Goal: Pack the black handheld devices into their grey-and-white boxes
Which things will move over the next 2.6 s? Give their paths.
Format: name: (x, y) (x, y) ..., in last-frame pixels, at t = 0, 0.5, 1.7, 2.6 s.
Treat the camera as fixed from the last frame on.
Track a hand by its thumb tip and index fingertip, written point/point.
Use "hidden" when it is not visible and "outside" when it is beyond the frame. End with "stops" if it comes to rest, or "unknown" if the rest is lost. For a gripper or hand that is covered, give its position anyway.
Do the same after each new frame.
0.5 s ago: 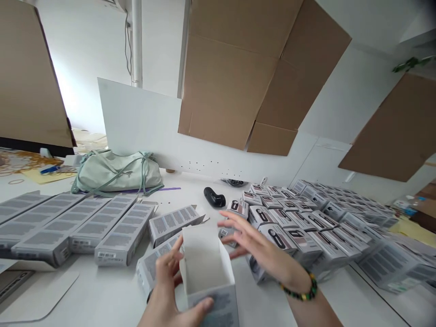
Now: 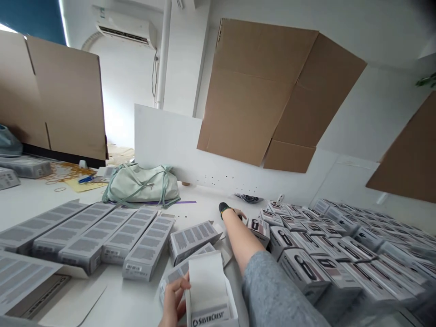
black handheld device: (223, 208) (220, 207) (297, 326) hidden
right hand: (217, 206)/(220, 202) (218, 207)/(222, 203) (314, 319)/(284, 266) (302, 324)/(293, 321)

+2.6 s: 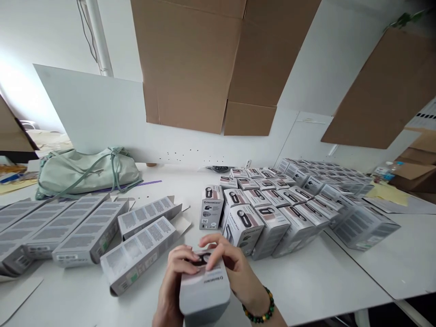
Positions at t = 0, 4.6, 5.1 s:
grey-and-white product box: (29, 234) (55, 203) (194, 268)
left hand: (179, 286)/(195, 270) (69, 230)/(0, 200) (189, 289)/(190, 254)
right hand: (209, 273)/(206, 272) (191, 294)/(188, 251) (201, 286)/(197, 258)

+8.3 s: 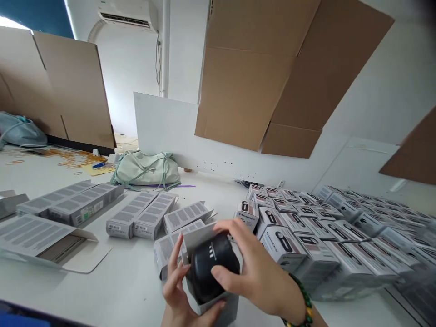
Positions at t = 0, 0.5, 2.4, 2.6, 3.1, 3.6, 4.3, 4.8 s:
grey-and-white product box: (210, 286) (234, 285) (261, 258) stops
grey-and-white product box: (44, 242) (44, 242) (44, 242) (64, 243) (120, 247) (212, 294) (214, 300) (213, 303)
left hand: (214, 287)/(190, 267) (233, 310)/(226, 279) unknown
right hand: (216, 272)/(214, 241) (247, 284)/(238, 234) (227, 279)/(224, 254) (228, 280)/(224, 256) outside/(191, 257) outside/(223, 269) outside/(225, 296) outside/(229, 250)

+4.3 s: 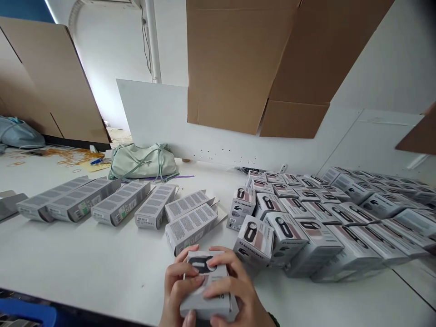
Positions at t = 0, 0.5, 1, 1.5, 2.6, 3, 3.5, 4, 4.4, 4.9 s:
grey-and-white product box: (207, 287) (209, 289) (208, 286) (208, 284) (213, 269) (197, 265) (142, 285) (50, 319) (126, 279) (181, 278)
black handheld device: hidden hidden hidden hidden (222, 164) (222, 164) (216, 183) (214, 186) (195, 163) (184, 268)
grey-and-white product box: (191, 229) (191, 229) (189, 222) (166, 219) (157, 216) stops
grey-and-white product box: (187, 204) (187, 204) (180, 203) (144, 206) (145, 203) stops
grey-and-white product box: (155, 205) (155, 205) (155, 205) (128, 204) (121, 203) stops
grey-and-white product box: (122, 203) (122, 203) (122, 203) (106, 199) (102, 199) stops
left hand: (193, 314)/(204, 283) (168, 292)/(187, 246) (209, 217)/(215, 203) (179, 197)/(180, 189) (217, 309)/(216, 261) (194, 298)/(174, 248) unknown
right hand: (208, 323)/(209, 288) outside/(220, 239) unknown

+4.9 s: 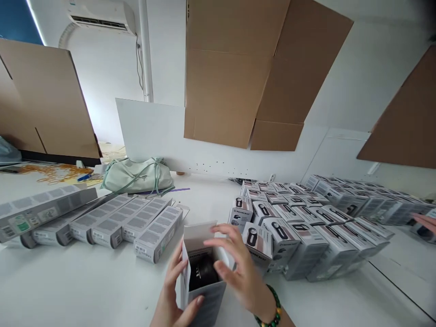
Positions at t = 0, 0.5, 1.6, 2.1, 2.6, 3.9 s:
grey-and-white product box: (202, 280) (211, 290) (209, 284) (202, 242) (247, 193) (244, 200)
grey-and-white product box: (159, 233) (159, 233) (159, 233) (159, 233) (159, 233) (188, 238)
left hand: (196, 289)/(184, 261) (201, 295)/(191, 275) (195, 299)/(201, 283) (197, 251)/(189, 236) (230, 194)/(237, 193) (194, 245)/(187, 225)
right hand: (212, 255)/(203, 244) (214, 302)/(203, 257) (213, 283)/(204, 289) (230, 300)/(214, 280) (225, 307)/(206, 291) (213, 252)/(222, 222)

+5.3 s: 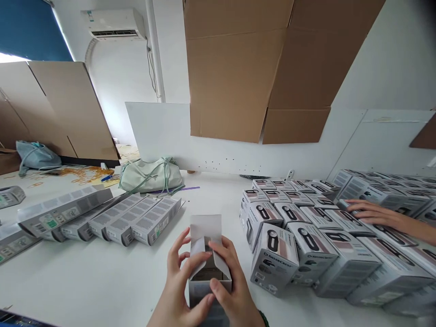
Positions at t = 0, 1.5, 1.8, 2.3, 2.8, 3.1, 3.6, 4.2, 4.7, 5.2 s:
grey-and-white product box: (208, 277) (209, 277) (211, 276) (212, 275) (218, 273) (218, 275) (217, 275) (218, 276) (225, 279) (224, 267)
left hand: (212, 286)/(208, 257) (203, 315)/(184, 276) (203, 310)/(192, 273) (202, 296)/(200, 274) (209, 297)/(214, 272) (214, 304)/(219, 278) (215, 304)/(219, 277) (209, 298)/(208, 273) (216, 275)/(205, 244) (216, 269)/(210, 244)
right hand: (209, 282)/(208, 246) (229, 287)/(235, 265) (230, 284)/(236, 262) (229, 295)/(225, 259) (235, 291)/(219, 283) (234, 294)/(215, 286) (233, 291)/(213, 283) (232, 291)/(227, 280) (235, 259)/(246, 230) (236, 254)/(240, 228)

